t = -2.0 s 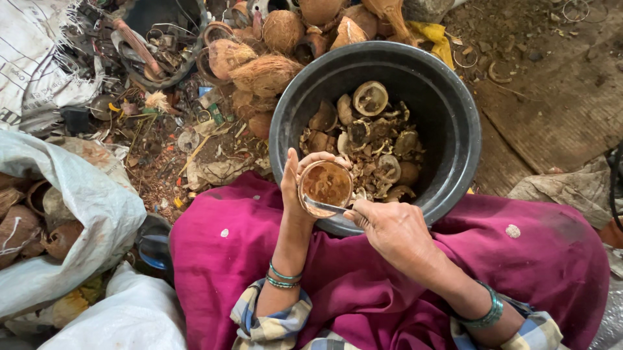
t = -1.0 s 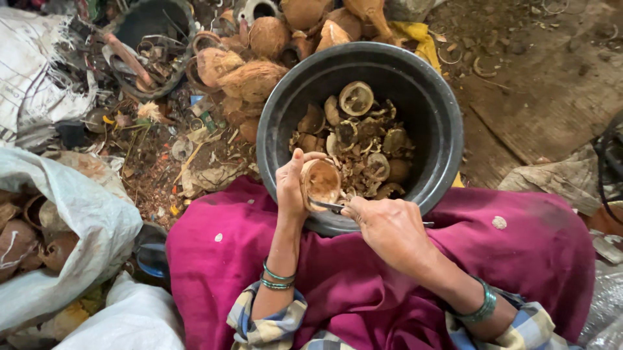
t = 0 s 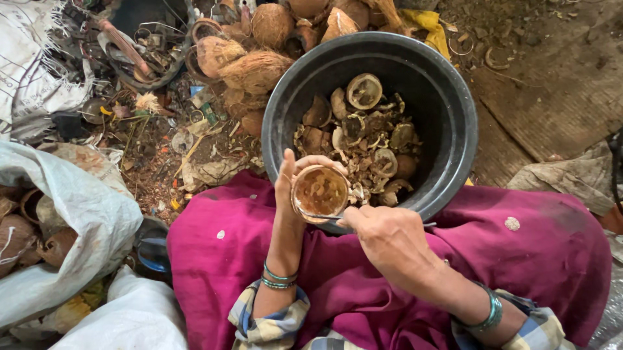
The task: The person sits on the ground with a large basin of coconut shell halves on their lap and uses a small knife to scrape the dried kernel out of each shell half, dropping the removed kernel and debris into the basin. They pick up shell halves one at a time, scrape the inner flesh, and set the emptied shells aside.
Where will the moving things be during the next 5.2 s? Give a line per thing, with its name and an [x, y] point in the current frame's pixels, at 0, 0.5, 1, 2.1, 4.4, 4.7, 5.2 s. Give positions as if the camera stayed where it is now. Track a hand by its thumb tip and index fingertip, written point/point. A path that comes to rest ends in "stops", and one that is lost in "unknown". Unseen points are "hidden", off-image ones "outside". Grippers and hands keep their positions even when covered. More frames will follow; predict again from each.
small metal knife: [327, 217] [327, 209] [337, 212] [338, 197] hidden [403, 126] [398, 137]
coconut shell half with orange-brown interior: [320, 193] [318, 183] [320, 190] [325, 187] outside hidden hidden
left hand: [284, 150]/[328, 162] [282, 151]/[319, 153] [284, 146]/[329, 160] [284, 147]/[331, 154] outside outside [87, 98]/[60, 92]
right hand: [356, 225]/[350, 224] [349, 215]/[349, 216] [363, 218]/[355, 218] [357, 206]/[367, 207] unknown

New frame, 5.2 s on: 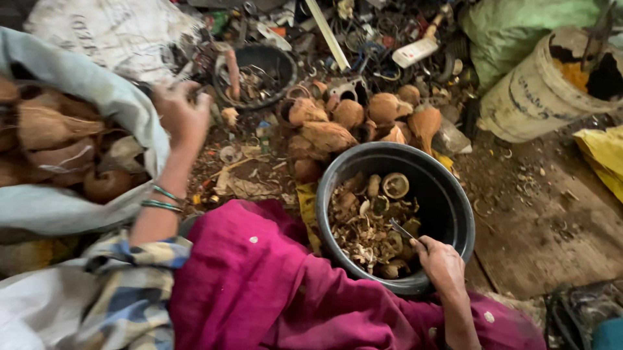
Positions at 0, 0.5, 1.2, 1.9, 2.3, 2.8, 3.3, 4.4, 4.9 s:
small metal knife: [402, 230] [394, 244] [389, 252] [391, 249] [393, 250] [388, 240] [415, 215] [380, 253] [373, 249]
coconut shell half with dark interior: [287, 111] [287, 111] [287, 111] [287, 111] [287, 111] [264, 103] [385, 213] [344, 215] [350, 210]
left hand: [207, 90]/[195, 77] [302, 160]/[292, 147] [316, 172]/[312, 152] [282, 116]/[267, 105] [283, 118]/[277, 112] [252, 111]/[249, 104] [374, 199]/[374, 190] [312, 185]/[348, 194] [317, 186]/[346, 184]
right hand: [412, 239]/[418, 241] [404, 255]/[410, 258] [399, 261]/[407, 262] [400, 258]/[406, 260] [401, 259]/[407, 261] [399, 250]/[403, 251] [410, 236]/[402, 231] [397, 265]/[391, 249] [388, 267]/[384, 250]

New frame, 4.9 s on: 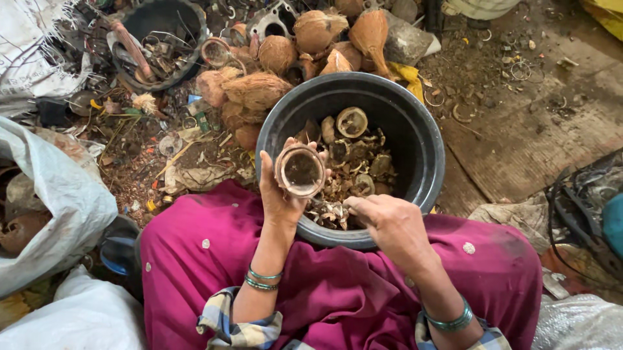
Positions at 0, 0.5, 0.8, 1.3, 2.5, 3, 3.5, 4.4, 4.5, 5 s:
small metal knife: [336, 205] [327, 213] [327, 215] [327, 216] [322, 216] [330, 212] [328, 207] [330, 211] [330, 207] [331, 202]
coconut shell half with dark interior: [300, 171] [300, 177] [309, 185] [307, 187] [308, 185] [303, 181] [315, 182] [320, 190] [317, 186] [315, 184]
left hand: [260, 155]/[293, 141] [263, 152]/[309, 151] [264, 153]/[305, 155] [268, 153]/[306, 158] [259, 154]/[307, 157] [249, 158]/[300, 154] [285, 149]/[317, 155] [312, 168]/[324, 164] [310, 166]/[322, 164] [307, 161]/[318, 162]
right hand: [357, 218]/[349, 202] [353, 221]/[338, 206] [353, 226]/[337, 211] [354, 225]/[340, 210] [352, 227]/[339, 217] [350, 228]/[338, 215] [353, 217]/[341, 208] [345, 221]/[355, 230] [344, 218]/[355, 226] [345, 212]/[353, 215]

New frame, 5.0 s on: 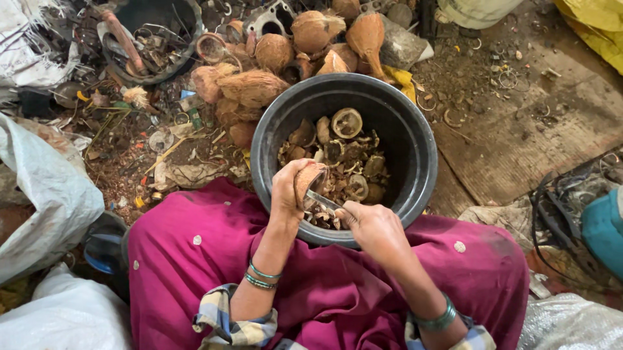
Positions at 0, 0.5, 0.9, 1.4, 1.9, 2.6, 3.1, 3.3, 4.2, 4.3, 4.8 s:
small metal knife: [325, 201] [346, 167] [355, 169] [360, 176] [370, 181] [356, 174] [370, 183] [371, 181] [332, 208] [329, 211] [342, 209]
coconut shell half with dark interior: [310, 183] [324, 169] [331, 172] [334, 182] [338, 189] [332, 182] [339, 196] [339, 196] [313, 183] [315, 186] [323, 179]
left hand: [301, 160]/[312, 162] [325, 171]/[305, 136] [337, 186]/[328, 151] [334, 197]/[336, 162] [336, 201]/[341, 166] [334, 198]/[334, 163] [332, 211]/[345, 176] [335, 211]/[346, 173] [282, 153]/[319, 158] [283, 152]/[321, 160] [301, 157]/[323, 151]
right hand: [339, 212]/[346, 215] [361, 189]/[359, 169] [374, 195]/[369, 171] [386, 193]/[377, 181] [392, 191]/[382, 182] [376, 192]/[374, 191] [392, 194]/[387, 188] [391, 190]/[387, 183] [355, 217]/[351, 207] [353, 218]/[348, 209] [369, 216]/[363, 207]

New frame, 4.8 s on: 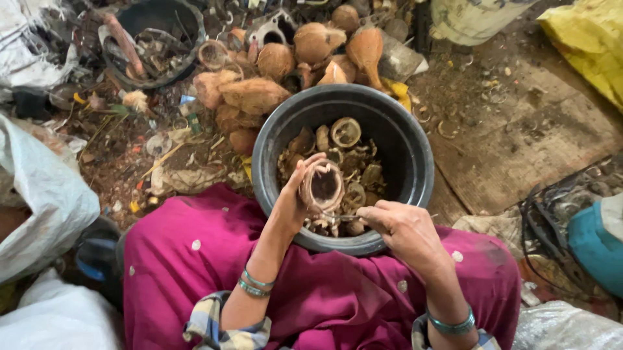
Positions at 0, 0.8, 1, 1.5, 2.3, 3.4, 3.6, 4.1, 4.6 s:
small metal knife: [341, 217] [335, 220] [347, 212] [332, 221] [335, 222] [340, 209] [339, 206] [333, 197] [332, 203]
left hand: [300, 164]/[322, 159] [294, 158]/[330, 175] [301, 160]/[323, 159] [306, 165]/[331, 170] [282, 155]/[322, 169] [331, 181]/[334, 168] [326, 172]/[335, 166] [293, 173]/[318, 163] [295, 164]/[317, 172]
right hand: [368, 224]/[362, 214] [359, 227]/[355, 220] [367, 221]/[358, 209] [355, 229]/[352, 221] [350, 227]/[349, 226] [351, 218]/[360, 219] [350, 213]/[353, 215] [343, 212]/[339, 230] [343, 216]/[349, 232]

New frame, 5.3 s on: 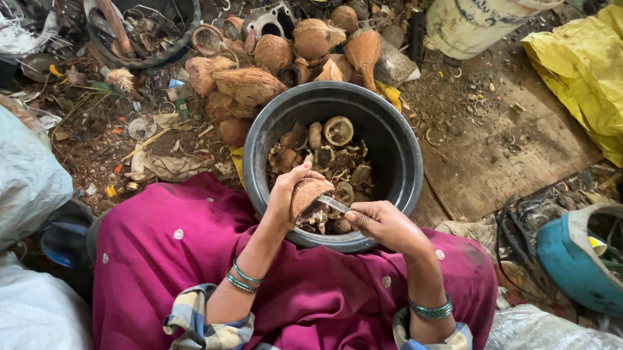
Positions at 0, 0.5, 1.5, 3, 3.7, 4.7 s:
small metal knife: [333, 203] [336, 202] [306, 213] [309, 203] [302, 211] [338, 191]
coconut shell half with dark interior: [310, 196] [311, 196] [295, 185] [295, 179] [300, 185] [285, 171]
left hand: [305, 163]/[321, 178] [309, 164]/[325, 179] [278, 151]/[302, 160] [276, 149]/[301, 156] [283, 151]/[308, 161] [266, 144]/[291, 147]
right hand: [346, 216]/[348, 230] [351, 213]/[361, 229] [320, 227]/[329, 229] [320, 215]/[326, 220] [319, 223]/[325, 224] [348, 208]/[350, 206]

